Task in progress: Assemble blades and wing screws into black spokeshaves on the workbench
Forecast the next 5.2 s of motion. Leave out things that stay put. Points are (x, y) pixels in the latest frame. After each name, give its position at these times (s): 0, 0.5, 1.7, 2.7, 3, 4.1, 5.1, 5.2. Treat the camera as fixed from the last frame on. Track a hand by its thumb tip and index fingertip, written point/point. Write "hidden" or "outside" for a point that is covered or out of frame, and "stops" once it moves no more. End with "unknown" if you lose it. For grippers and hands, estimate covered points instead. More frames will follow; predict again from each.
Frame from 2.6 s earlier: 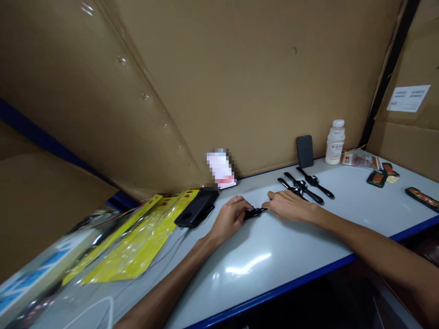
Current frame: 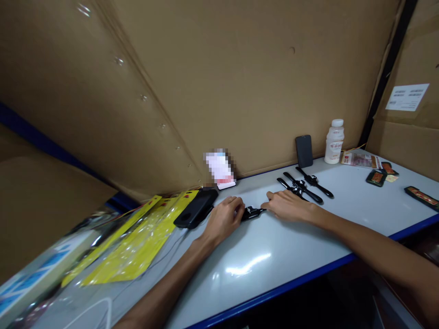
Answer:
black spokeshave: (251, 213) (252, 213) (253, 213) (253, 215) (252, 215) (252, 213) (276, 200) (275, 200)
left hand: (243, 206)/(242, 213) (243, 208)/(241, 218) (247, 212)/(248, 212) (249, 208)/(250, 212) (247, 206)/(250, 207) (246, 209)/(253, 207) (251, 208)/(258, 204) (256, 208)/(260, 201)
right hand: (277, 205)/(267, 210) (275, 205)/(267, 209) (276, 205)/(266, 209) (275, 204)/(268, 210) (275, 205)/(267, 210) (272, 210)/(267, 210) (278, 193)/(279, 185) (278, 198)/(277, 188)

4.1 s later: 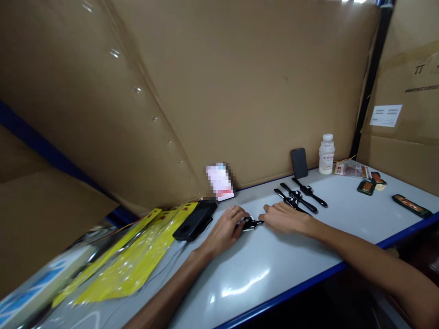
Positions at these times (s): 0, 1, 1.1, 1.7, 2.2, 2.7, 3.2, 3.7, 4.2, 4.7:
black spokeshave: (250, 223) (267, 217) (264, 219) (247, 246) (241, 245) (259, 234) (271, 214) stops
black spokeshave: (307, 190) (307, 190) (307, 190) (307, 190) (307, 190) (307, 190) (308, 190) (297, 190) (285, 191) (258, 237)
left hand: (244, 220)/(251, 218) (249, 219)/(255, 215) (253, 219)/(258, 211) (263, 224)/(263, 209) (261, 225)/(261, 219) (258, 222)/(259, 211) (259, 224)/(263, 216) (260, 227)/(267, 220) (252, 218)/(259, 210) (260, 228)/(255, 232)
right hand: (269, 220)/(265, 221) (275, 204)/(276, 195) (275, 208)/(274, 198) (265, 210)/(266, 210) (263, 217)/(267, 215) (264, 211)/(268, 210) (310, 195)/(312, 190) unknown

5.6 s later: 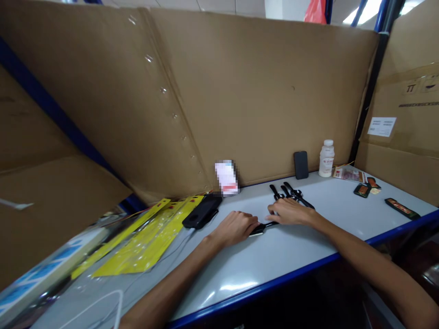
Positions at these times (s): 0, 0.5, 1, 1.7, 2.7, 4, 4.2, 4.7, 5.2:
left hand: (259, 223)/(251, 230) (257, 220)/(249, 228) (252, 217)/(251, 221) (255, 221)/(251, 227) (255, 220)/(256, 219) (254, 220)/(257, 222) (256, 220)/(253, 220) (254, 220)/(257, 219) (252, 216)/(250, 220)
right hand: (268, 215)/(274, 213) (264, 230)/(273, 227) (259, 232)/(268, 232) stops

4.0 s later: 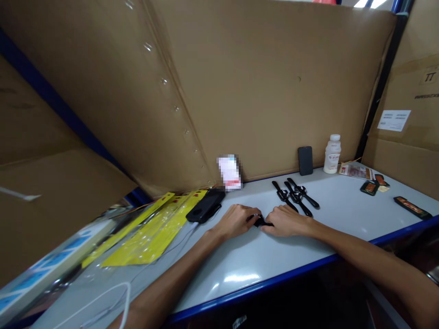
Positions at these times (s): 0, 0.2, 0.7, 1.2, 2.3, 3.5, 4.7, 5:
left hand: (257, 217)/(260, 218) (259, 216)/(255, 216) (257, 216)/(260, 215) (255, 212)/(253, 216) (260, 215)/(250, 222) (261, 215)/(256, 217) (256, 213)/(256, 213) (246, 205)/(248, 204)

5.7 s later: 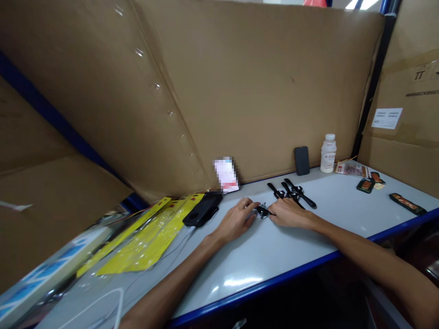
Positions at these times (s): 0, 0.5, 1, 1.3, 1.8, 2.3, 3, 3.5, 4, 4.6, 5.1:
black spokeshave: (279, 195) (279, 195) (279, 195) (279, 195) (279, 195) (281, 195) (264, 202) (262, 204) (262, 206) (266, 206) (255, 221)
black spokeshave: (263, 211) (264, 208) (272, 199) (287, 184) (302, 189) stops
left hand: (253, 214)/(260, 204) (251, 214)/(259, 210) (258, 221)/(268, 220) (258, 221)/(268, 220) (259, 221)/(268, 220) (245, 205)/(243, 205) (259, 219)/(266, 215) (246, 212)/(257, 201) (244, 211)/(253, 208) (241, 213)/(250, 212) (228, 222)/(239, 221)
right hand: (272, 215)/(273, 216) (273, 212)/(273, 207) (280, 206)/(274, 198) (293, 190)/(288, 184) (305, 191)/(300, 189) (286, 201)/(288, 199) (272, 209)/(273, 207) (273, 203)/(271, 203) (281, 204)/(275, 203) (277, 207)/(276, 207) (266, 230)/(273, 226)

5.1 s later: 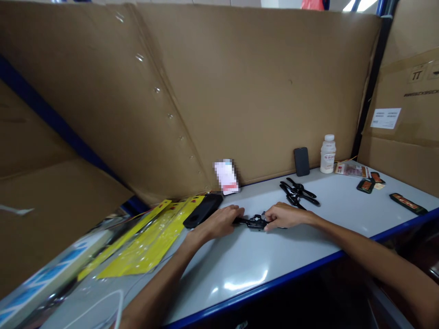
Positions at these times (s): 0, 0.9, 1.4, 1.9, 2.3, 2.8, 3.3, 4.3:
black spokeshave: (255, 222) (261, 209) (261, 217) (261, 218) (256, 219) stops
left hand: (228, 224)/(239, 223) (240, 209)/(248, 207) (257, 216)/(254, 216) (257, 212)/(252, 222) (250, 211)/(248, 221) (254, 217)/(249, 219) (247, 217)/(251, 218) (254, 218)/(253, 223)
right hand: (267, 232)/(274, 228) (269, 215)/(273, 214) (265, 226)/(273, 223) (264, 227)/(272, 223) (260, 226)/(265, 225) stops

